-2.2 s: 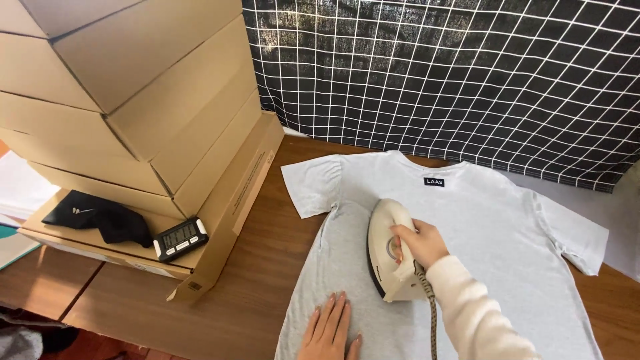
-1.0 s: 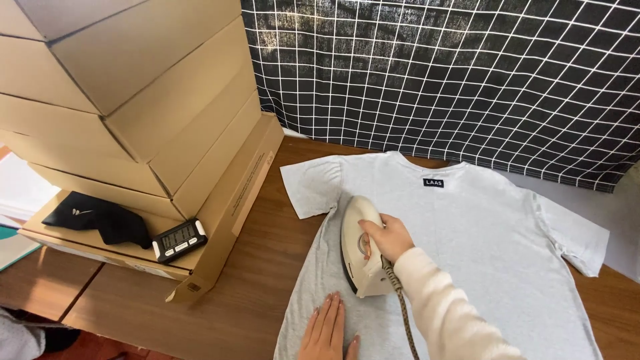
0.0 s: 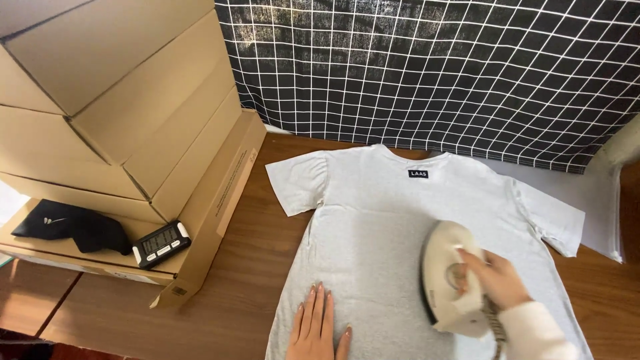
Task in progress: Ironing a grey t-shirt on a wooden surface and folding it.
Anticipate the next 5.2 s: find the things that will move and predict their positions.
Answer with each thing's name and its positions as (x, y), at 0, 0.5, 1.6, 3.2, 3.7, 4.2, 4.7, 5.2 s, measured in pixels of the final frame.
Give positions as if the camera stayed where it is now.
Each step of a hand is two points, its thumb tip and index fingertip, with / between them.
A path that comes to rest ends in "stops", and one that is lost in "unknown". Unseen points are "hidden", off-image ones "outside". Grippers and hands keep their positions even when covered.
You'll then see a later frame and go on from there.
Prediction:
cream electric iron: (452, 278) (540, 313) (348, 330) outside (451, 328) (371, 295) (343, 293) (357, 275)
left hand: (349, 328)/(329, 293) (350, 332)/(338, 296) (309, 310)/(298, 283) (355, 305)/(336, 272) (356, 303)/(325, 272) (323, 299)/(311, 273) (319, 302)/(303, 273) (327, 304)/(312, 274)
right hand: (458, 254)/(460, 265) (561, 285)/(567, 306) (352, 334)/(355, 317) outside (471, 308)/(459, 323) (375, 268)/(374, 280) (340, 268)/(343, 287) (367, 249)/(364, 269)

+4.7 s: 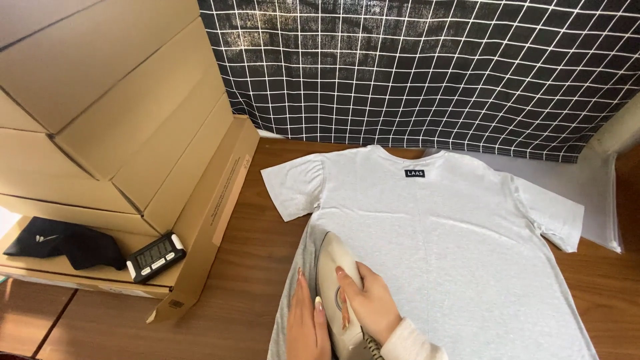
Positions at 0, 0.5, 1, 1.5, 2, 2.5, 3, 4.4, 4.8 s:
cream electric iron: (341, 295) (354, 276) (399, 252) (367, 244) (345, 246) (388, 254) (374, 247) (351, 299) (326, 282)
left hand: (318, 305)/(300, 276) (326, 306)/(310, 277) (341, 307)/(321, 280) (341, 307)/(321, 282) (341, 308)/(322, 282) (341, 308)/(323, 281) (337, 307)/(313, 279) (278, 304)/(284, 279) (282, 305)/(286, 281)
right hand: (337, 270)/(341, 289) (364, 249)/(361, 269) (405, 220)/(404, 243) (359, 216)/(368, 231) (336, 217)/(344, 234) (381, 224)/(388, 241) (368, 216)/(375, 236) (357, 274)/(356, 290) (325, 252)/(328, 275)

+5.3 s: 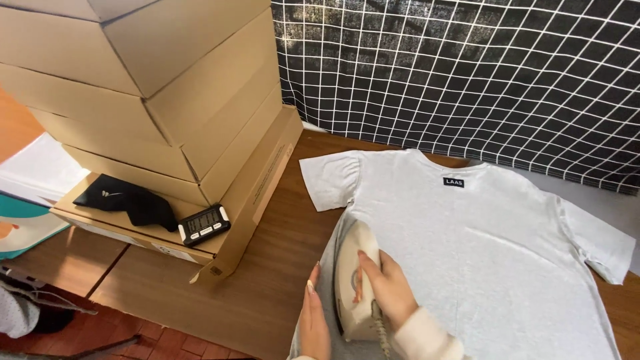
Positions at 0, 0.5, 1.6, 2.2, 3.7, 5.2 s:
cream electric iron: (358, 281) (368, 291) (382, 288) (482, 328) (479, 325) (520, 270)
left hand: (308, 287)/(316, 265) (330, 291)/(330, 269) (344, 308)/(337, 278) (394, 317)/(383, 284) (407, 327)/(407, 293) (406, 325)/(404, 293)
right hand: (360, 252)/(361, 272) (370, 263)/(369, 282) (376, 262)/(377, 276) (494, 318)/(492, 339) (480, 301)/(496, 338) (549, 235)/(550, 250)

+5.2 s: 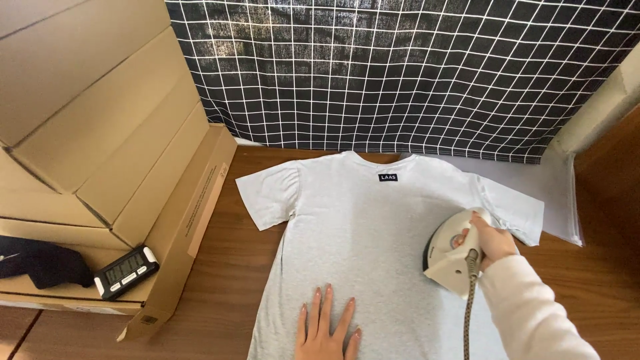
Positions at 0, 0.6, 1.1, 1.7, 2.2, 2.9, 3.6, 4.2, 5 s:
cream electric iron: (455, 251) (461, 253) (422, 229) (448, 232) (479, 251) (436, 296) (535, 311) (521, 283) (396, 263)
left hand: (359, 329)/(353, 297) (359, 328)/(353, 298) (358, 328)/(352, 296) (359, 329)/(350, 299) (358, 329)/(352, 300) (354, 328)/(344, 298) (358, 329)/(343, 296) (358, 329)/(343, 296) (334, 326)/(325, 299)
right hand: (472, 215)/(476, 228) (463, 223)/(470, 243) (420, 200)/(431, 222) (472, 194)/(477, 214) (495, 216)/(487, 238) (434, 267)/(446, 293) (544, 279)/(555, 315) (525, 250)/(541, 284) (397, 227)/(401, 248)

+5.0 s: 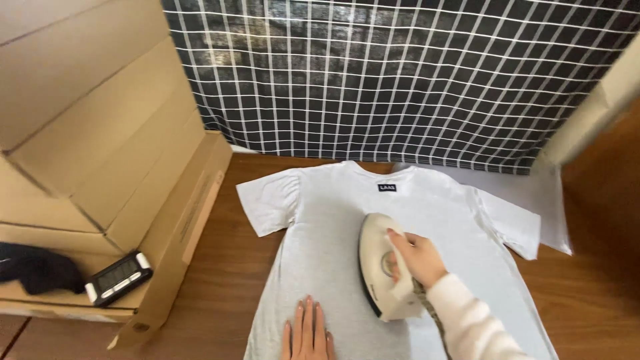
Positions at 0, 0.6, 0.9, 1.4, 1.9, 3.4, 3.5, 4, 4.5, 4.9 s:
cream electric iron: (388, 267) (318, 264) (317, 296) (390, 338) outside outside outside outside outside (630, 327)
left hand: (327, 331)/(318, 304) (310, 340)/(292, 314) (303, 336)/(276, 312) (310, 337)/(293, 307) (312, 338)/(293, 307) (288, 347)/(284, 306) (290, 344)/(285, 303) (290, 317)/(292, 298) (285, 313)/(286, 288) (264, 293)/(256, 271)
right hand: (389, 232)/(393, 253) (317, 230)/(329, 249) (319, 261)/(334, 281) (401, 297)/(414, 328) outside outside outside outside (621, 353)/outside outside

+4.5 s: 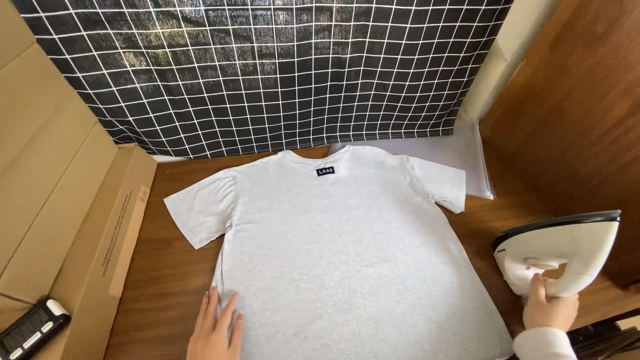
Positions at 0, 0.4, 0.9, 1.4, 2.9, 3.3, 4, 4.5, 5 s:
cream electric iron: (553, 254) (533, 255) (533, 255) (533, 255) (533, 255) (533, 255) (432, 268) (356, 278) (287, 278)
light grey t-shirt: (338, 258) (338, 258) (344, 258) (345, 261) (339, 237) stops
left hand: (239, 318)/(236, 293) (212, 304)/(201, 284) (222, 302)/(216, 312) (222, 299)/(209, 320) (204, 241)/(201, 232) (217, 274)/(207, 263) (222, 302)/(218, 304) (216, 316)/(213, 324) (218, 321)/(219, 332)
right hand: (537, 276)/(535, 290) (523, 295)/(530, 318) (476, 278)/(486, 287) (473, 262)/(478, 270) (467, 218)/(473, 216) (540, 285)/(539, 317) unknown

